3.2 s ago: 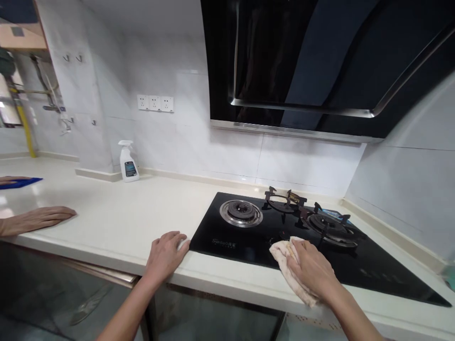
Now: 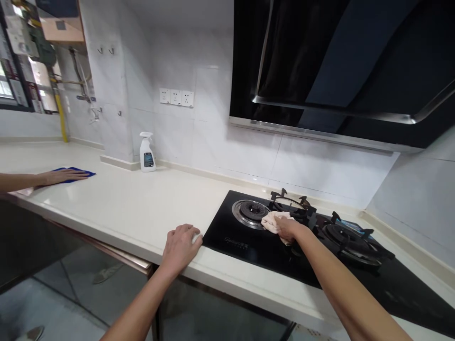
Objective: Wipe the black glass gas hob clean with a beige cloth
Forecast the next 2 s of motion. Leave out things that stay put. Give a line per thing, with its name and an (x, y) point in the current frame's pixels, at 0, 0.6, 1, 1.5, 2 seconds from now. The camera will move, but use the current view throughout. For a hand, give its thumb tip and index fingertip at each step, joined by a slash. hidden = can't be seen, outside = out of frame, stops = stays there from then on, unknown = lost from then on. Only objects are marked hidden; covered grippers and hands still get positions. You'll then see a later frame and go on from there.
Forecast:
beige cloth: (274, 224) (237, 227) (215, 237) (315, 282) (339, 290)
left hand: (198, 236)/(199, 235) (199, 235)/(199, 235) (188, 230)/(193, 228) (193, 234)/(197, 233) (196, 235)/(198, 235)
right hand: (273, 226)/(276, 220) (235, 244)/(231, 227) (205, 254)/(205, 240) (326, 301)/(315, 280) (345, 309)/(340, 294)

